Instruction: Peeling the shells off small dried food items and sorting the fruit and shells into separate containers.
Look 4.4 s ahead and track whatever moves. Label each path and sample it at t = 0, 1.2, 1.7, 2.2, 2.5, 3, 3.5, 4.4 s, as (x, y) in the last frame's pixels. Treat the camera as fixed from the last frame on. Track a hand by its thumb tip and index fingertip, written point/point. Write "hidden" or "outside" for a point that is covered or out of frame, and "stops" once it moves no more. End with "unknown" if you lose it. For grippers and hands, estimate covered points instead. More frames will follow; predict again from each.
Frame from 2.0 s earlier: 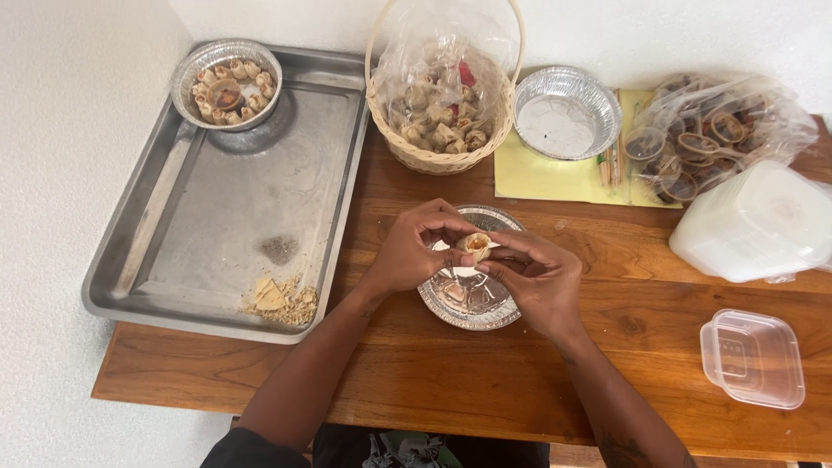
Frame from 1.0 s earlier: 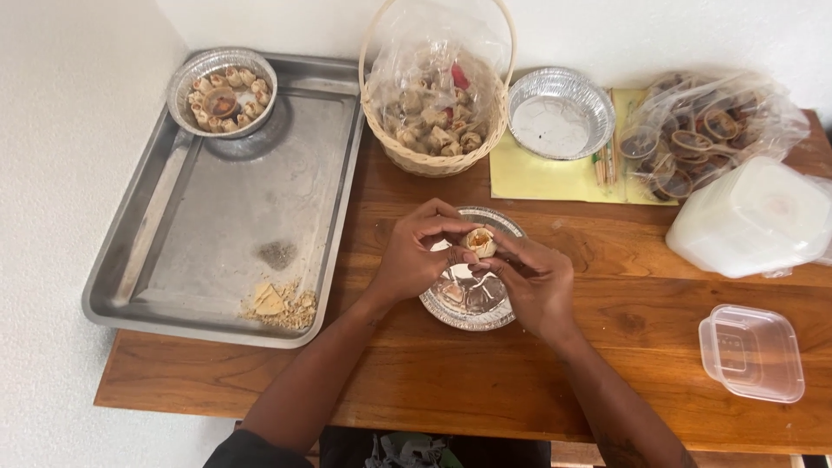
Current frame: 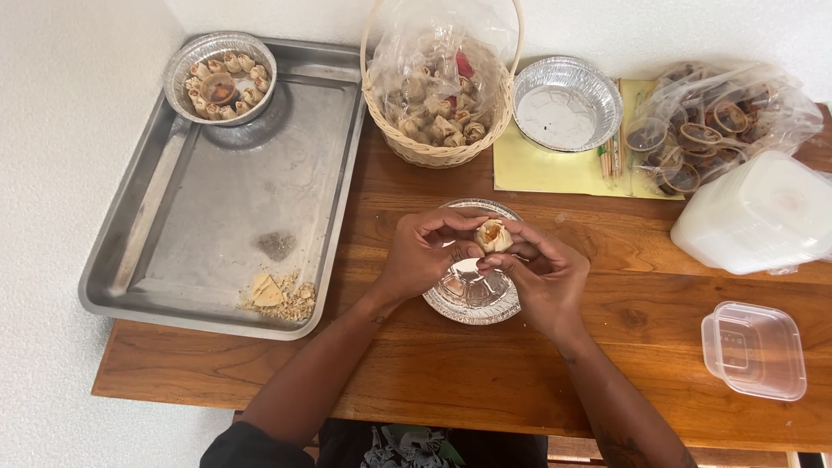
left hand: (482, 253)/(482, 221) (481, 245)/(476, 207) (478, 245)/(478, 217) (482, 249)/(479, 216) (482, 247)/(474, 206) (476, 244)/(474, 212) (476, 242)/(476, 215) (482, 253)/(480, 209)

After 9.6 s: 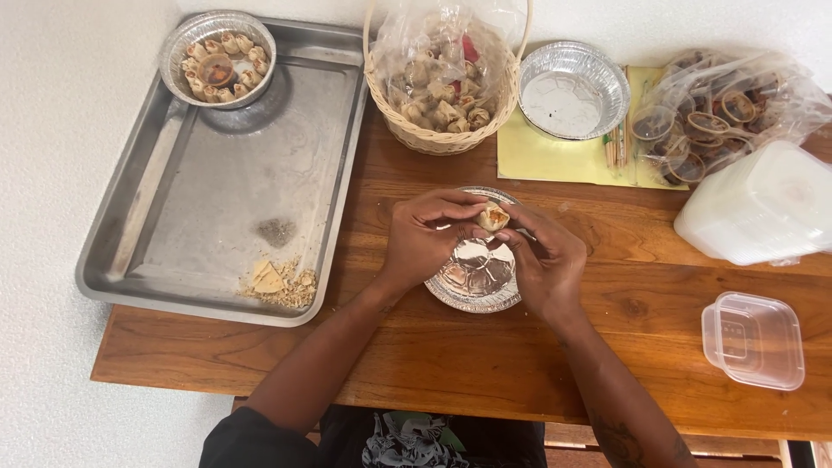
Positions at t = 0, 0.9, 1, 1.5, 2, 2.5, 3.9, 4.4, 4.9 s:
small beige dumpling with orange filling: (491, 217) (490, 223) (492, 221) (494, 225) (493, 222) (487, 223) (490, 225) (500, 227) (498, 236)
left hand: (490, 229)/(480, 205) (487, 238)/(482, 206) (487, 235)/(482, 206) (485, 233)/(480, 210) (486, 232)/(483, 208) (484, 242)/(481, 205) (487, 234)/(483, 205) (491, 239)/(486, 205) (492, 243)/(499, 201)
right hand: (500, 229)/(507, 201) (491, 235)/(496, 206) (494, 234)/(506, 200) (489, 239)/(503, 205) (495, 237)/(503, 203) (490, 238)/(498, 205) (482, 247)/(495, 208) (487, 247)/(498, 209) (462, 261)/(488, 208)

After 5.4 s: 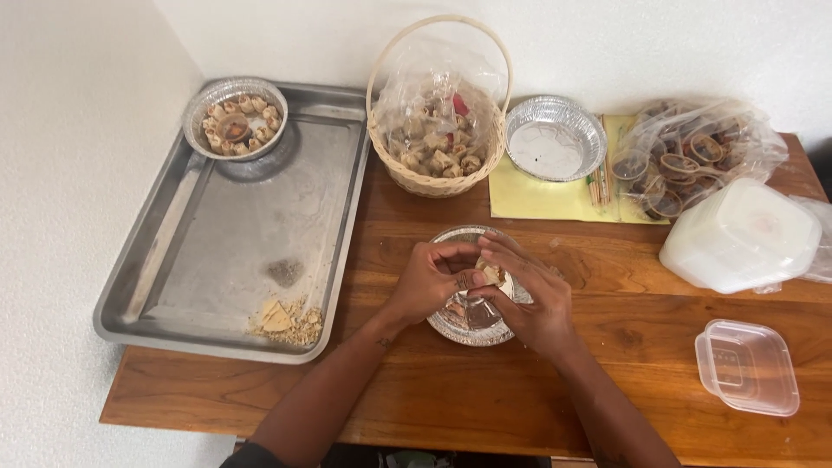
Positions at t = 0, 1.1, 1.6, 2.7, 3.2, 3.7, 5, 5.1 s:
right hand: (467, 287)/(479, 254) (475, 278)/(486, 258) (479, 275)/(488, 258) (480, 277)/(487, 261) (483, 276)/(492, 255) (477, 280)/(490, 257) (483, 270)/(494, 248) (485, 272)/(501, 244)

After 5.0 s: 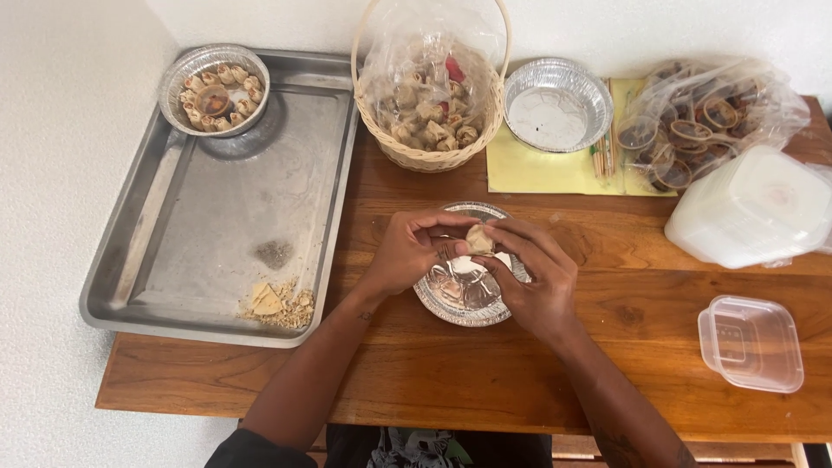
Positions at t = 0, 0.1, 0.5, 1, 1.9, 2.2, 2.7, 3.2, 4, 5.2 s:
right hand: (477, 251)/(488, 227) (479, 253)/(496, 222) (476, 255)/(486, 229) (496, 240)/(497, 229) (501, 236)/(493, 235) (493, 239)/(491, 237) (511, 240)/(500, 233) (510, 254)/(494, 232) (495, 261)/(492, 246) (476, 253)/(487, 228)

